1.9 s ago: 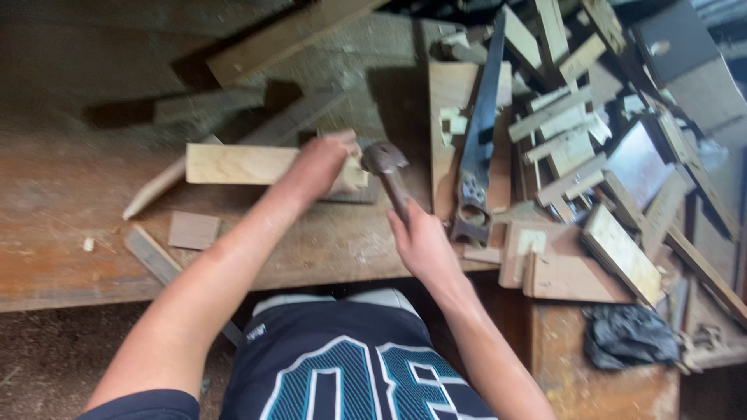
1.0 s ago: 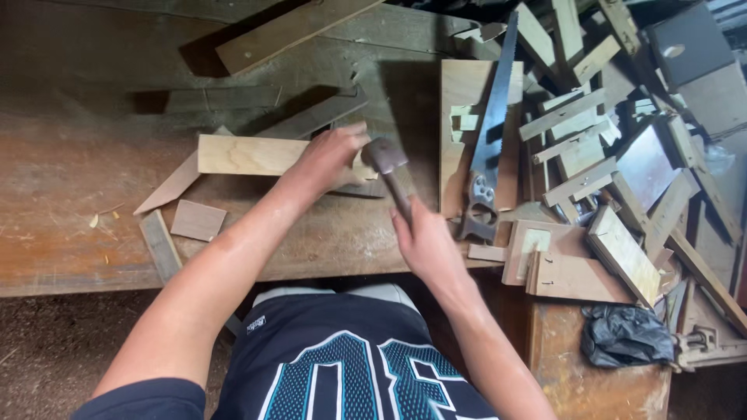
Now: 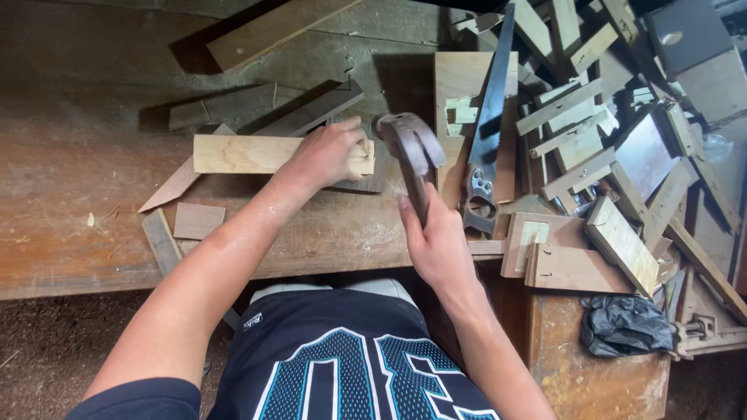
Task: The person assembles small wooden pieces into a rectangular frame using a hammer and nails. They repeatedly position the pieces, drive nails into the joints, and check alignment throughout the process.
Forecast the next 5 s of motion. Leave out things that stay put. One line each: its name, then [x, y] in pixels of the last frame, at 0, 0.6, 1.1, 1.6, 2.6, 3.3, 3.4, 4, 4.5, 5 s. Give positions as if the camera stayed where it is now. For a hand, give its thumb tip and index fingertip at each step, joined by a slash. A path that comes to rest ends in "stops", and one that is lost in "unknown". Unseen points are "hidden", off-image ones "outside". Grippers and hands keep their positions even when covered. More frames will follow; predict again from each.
claw hammer: [417, 189] [391, 196] [396, 191] [404, 191] [410, 195] [426, 191] [433, 203] [448, 197] [448, 205] [439, 202]
long pale wooden slat with short end piece: [281, 155] [281, 162] [277, 166] [282, 164] [289, 165] [286, 168] [289, 169] [290, 178] [331, 207] [330, 217]
left hand: [354, 180]/[358, 144] [352, 168]/[363, 145] [357, 186]/[362, 146] [356, 182]/[360, 142] [363, 188]/[371, 145] [361, 190]/[363, 156] [365, 190]/[368, 150] [373, 185]/[365, 139] [370, 177]/[374, 164] [371, 181]/[376, 170]
right hand: [408, 207]/[414, 206] [385, 203]/[394, 204] [392, 204]/[400, 205] [398, 205]/[409, 206] [403, 208]/[411, 210] [420, 211]/[427, 213] [422, 217]/[427, 205] [431, 200]/[437, 215] [416, 209]/[426, 197] [400, 222]/[414, 191]

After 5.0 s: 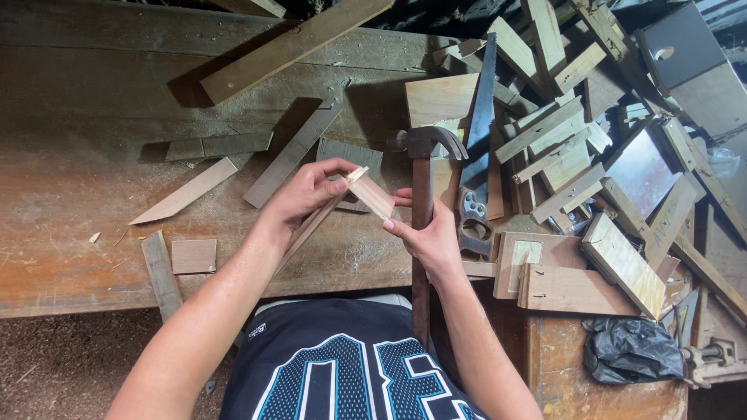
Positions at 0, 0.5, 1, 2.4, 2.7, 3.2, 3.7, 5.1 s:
claw hammer: [421, 204] [420, 207] [432, 210] [390, 200] [395, 204] [390, 207] [390, 210] [423, 206]
long pale wooden slat with short end piece: [313, 222] [315, 220] [269, 163] [273, 162] [273, 161] [273, 156] [279, 159] [279, 153]
left hand: [352, 184]/[361, 174] [333, 207]/[362, 185] [357, 197]/[360, 152] [361, 196]/[361, 156] [357, 196]/[360, 146] [355, 194]/[352, 155] [358, 195]/[357, 154] [357, 189]/[357, 140]
right hand: [381, 225]/[398, 194] [374, 248]/[395, 200] [412, 221]/[414, 218] [384, 214]/[385, 210] [388, 216]/[389, 212] [384, 226]/[384, 219] [377, 215]/[389, 217] [398, 204]/[399, 215]

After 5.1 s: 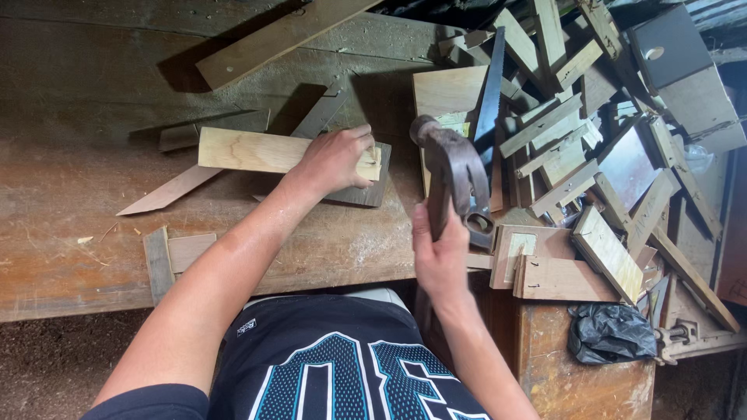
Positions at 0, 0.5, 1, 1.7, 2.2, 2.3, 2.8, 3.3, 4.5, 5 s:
claw hammer: [440, 210] [412, 206] [411, 208] [460, 233] [518, 246] [534, 235] [570, 224] [532, 232] [406, 186] [412, 179]
long pale wooden slat with short end piece: [287, 154] [283, 157] [284, 159] [281, 177] [318, 169] [328, 171] [313, 167] [283, 161] [277, 149] [278, 150]
hand saw: [486, 138] [486, 138] [486, 138] [474, 154] [538, 148] [550, 153] [567, 158] [578, 159] stops
left hand: [366, 191]/[367, 141] [363, 190]/[364, 148] [363, 193]/[361, 159] [356, 189]/[353, 151] [387, 182]/[385, 143] [397, 186]/[395, 146] [384, 184]/[380, 146] [363, 189]/[362, 143] [362, 178]/[362, 141] [360, 180]/[358, 142]
right hand: [416, 208]/[414, 219] [397, 210]/[406, 191] [395, 215]/[405, 223] [448, 238]/[465, 235] [510, 257]/[527, 243] [524, 245]/[544, 232] [550, 220]/[573, 226] [521, 235]/[524, 232] [401, 199]/[406, 198] [404, 195]/[408, 193]

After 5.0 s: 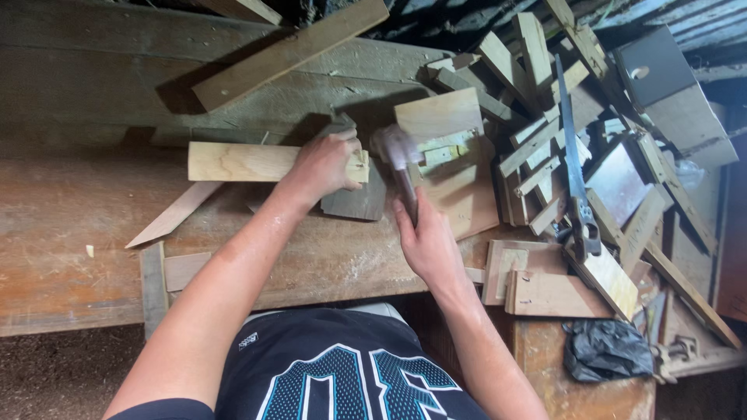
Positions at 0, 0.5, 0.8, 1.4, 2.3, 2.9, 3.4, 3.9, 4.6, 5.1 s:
claw hammer: [406, 190] [416, 195] [390, 194] [412, 200] [437, 215] [417, 234] [411, 231] [407, 207] [392, 203] [421, 234]
long pale wooden slat with short end piece: [277, 163] [278, 161] [278, 163] [276, 162] [343, 244] [381, 223] [375, 229] [356, 215] [320, 209] [331, 232]
left hand: [356, 191]/[355, 154] [355, 190]/[355, 147] [357, 189]/[358, 149] [352, 187]/[349, 155] [382, 190]/[371, 159] [344, 192]/[331, 180] [335, 209]/[319, 189] [283, 190]/[287, 194] [254, 216]/[252, 206] [254, 251]/[251, 239]
right hand: [398, 206]/[402, 204] [402, 209]/[406, 198] [384, 209]/[390, 207] [396, 207]/[399, 195] [407, 223]/[418, 200] [402, 263]/[411, 235] [400, 253]/[407, 235] [395, 222]/[400, 202] [378, 216]/[394, 199] [408, 238]/[420, 230]

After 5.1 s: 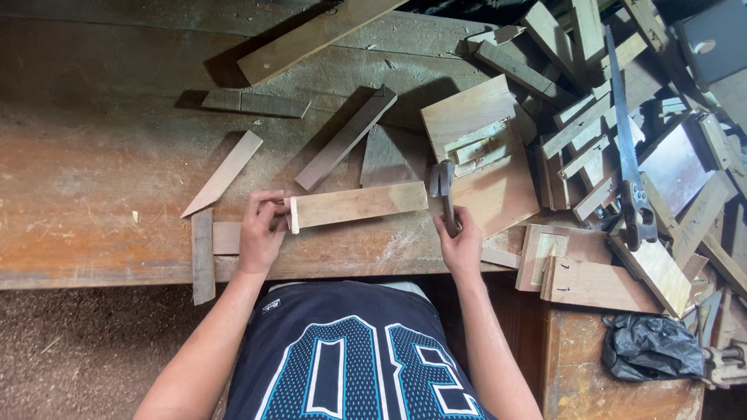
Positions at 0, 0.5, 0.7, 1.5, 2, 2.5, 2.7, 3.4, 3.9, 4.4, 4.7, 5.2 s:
claw hammer: [449, 213] [441, 197] [440, 185] [464, 208] [465, 222] [443, 211] [444, 208] [449, 216] [465, 229] [465, 234] [466, 230] [456, 236]
long pale wooden slat with short end piece: [360, 204] [358, 214] [363, 216] [363, 216] [363, 216] [363, 216] [363, 216] [371, 221] [337, 209] [330, 218] [343, 216] [360, 220]
small square plywood piece: [229, 238] [229, 238] [229, 238] [274, 205] [427, 206] [426, 209] [420, 207] [432, 210] [444, 218] [445, 218] [438, 220] [429, 233]
left hand: [287, 220]/[285, 208] [286, 233]/[286, 216] [279, 240]/[287, 221] [295, 223]/[262, 182] [424, 224]/[429, 186] [428, 227]/[430, 186] [393, 227]/[392, 189] [369, 224]/[369, 196] [330, 229]/[332, 208] [332, 232]/[361, 192] [345, 234]/[370, 191] [354, 242]/[396, 195]
right hand: [435, 217]/[448, 210] [433, 207]/[444, 192] [437, 199]/[445, 181] [450, 215]/[460, 209] [443, 223]/[449, 216] [416, 226]/[423, 201] [418, 226]/[425, 203] [424, 228]/[431, 216] [440, 233]/[448, 233] [443, 230]/[450, 233] [441, 232]/[450, 236] [435, 247]/[433, 220]

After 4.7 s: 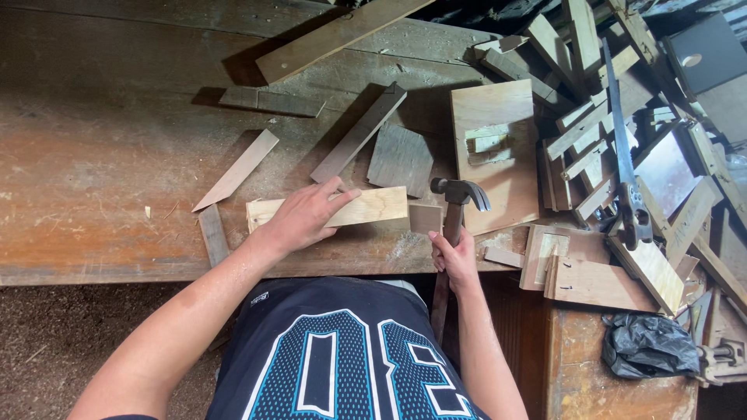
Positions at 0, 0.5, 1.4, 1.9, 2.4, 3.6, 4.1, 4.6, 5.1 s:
claw hammer: [453, 229] [443, 235] [419, 239] [425, 236] [411, 233] [408, 233] [412, 231] [428, 232] [447, 235]
long pale wooden slat with short end piece: [329, 210] [341, 215] [346, 228] [351, 230] [356, 229] [346, 229] [347, 228] [351, 223] [340, 229]
small square plywood piece: [425, 218] [417, 231] [411, 238] hidden hidden hidden hidden hidden hidden
left hand: [332, 231]/[358, 189] [341, 239]/[383, 193] [351, 252]/[375, 211] [358, 253]/[383, 211] [400, 255]/[413, 210] [400, 252]/[408, 215] [402, 251]/[412, 213] [397, 261]/[405, 196] [405, 255]/[410, 209]
right hand: [428, 231]/[437, 235] [422, 245]/[420, 219] [402, 248]/[409, 227] [408, 252]/[405, 211] [396, 244]/[397, 208] [395, 246]/[400, 202] [395, 248]/[405, 198] [401, 252]/[412, 209] [424, 246]/[434, 213]

